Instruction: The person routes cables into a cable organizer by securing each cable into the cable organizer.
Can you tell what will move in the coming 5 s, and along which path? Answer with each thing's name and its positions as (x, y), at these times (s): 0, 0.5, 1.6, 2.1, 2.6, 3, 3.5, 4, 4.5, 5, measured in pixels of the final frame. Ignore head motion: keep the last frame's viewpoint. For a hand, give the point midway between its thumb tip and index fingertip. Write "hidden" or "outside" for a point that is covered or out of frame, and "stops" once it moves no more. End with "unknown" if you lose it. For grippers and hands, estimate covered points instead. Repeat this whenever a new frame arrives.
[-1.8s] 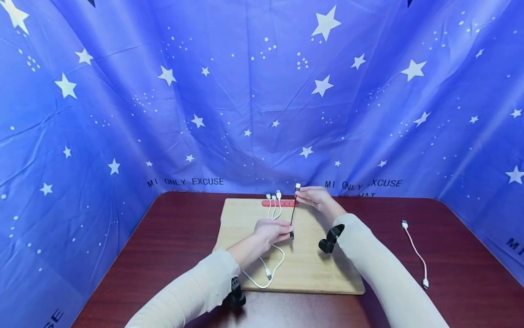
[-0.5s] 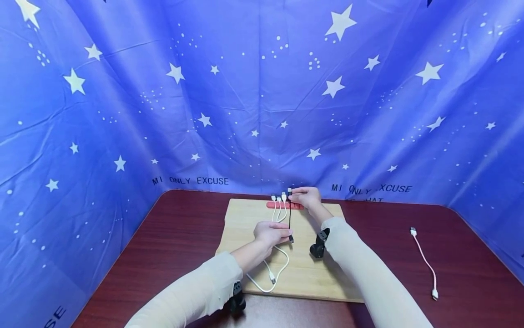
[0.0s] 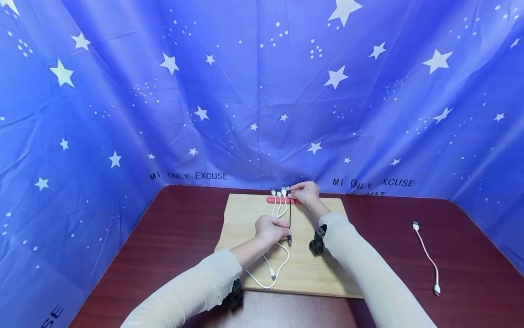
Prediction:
short white USB cable: (428, 256) (428, 256) (428, 256) (428, 256) (428, 256) (428, 256) (436, 263) (434, 261) (429, 257) (419, 262)
left hand: (294, 231) (296, 234) (300, 232) (305, 231) (311, 230) (321, 233) (333, 237) (342, 243) (345, 245) (347, 245)
right hand: (293, 193) (293, 194) (333, 196) (359, 207) (387, 216) (409, 220) (426, 228) (427, 236) (426, 241) (413, 235)

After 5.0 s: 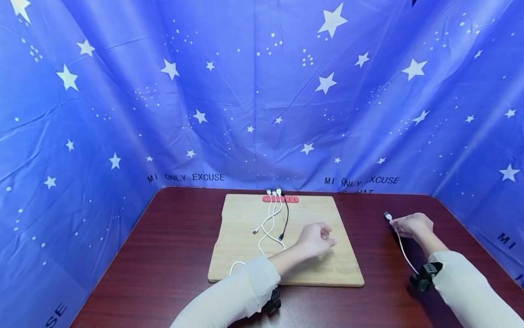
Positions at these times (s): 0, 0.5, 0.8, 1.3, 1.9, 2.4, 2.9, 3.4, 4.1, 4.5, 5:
short white USB cable: (403, 249) (384, 246) (372, 244) (366, 245) (364, 247) (363, 246) (359, 238) (353, 233) (340, 231) (331, 228) (320, 228)
left hand: (339, 238) (338, 237) (339, 238) (342, 239) (354, 237) (364, 241) (366, 243) (358, 242) (346, 242) (334, 239) (324, 239)

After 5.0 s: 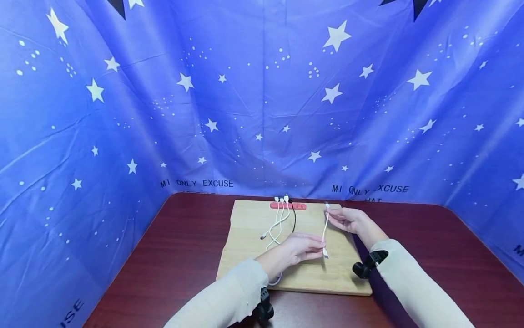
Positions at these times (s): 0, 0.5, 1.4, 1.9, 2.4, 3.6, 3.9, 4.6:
short white USB cable: (324, 231) (314, 230) (304, 219) (302, 214) (299, 214) stops
left hand: (330, 245) (318, 246) (308, 238) (308, 232) (304, 228) (304, 230) (304, 231) (300, 235)
right hand: (332, 212) (323, 209) (312, 200) (307, 196) (305, 195) (299, 198) stops

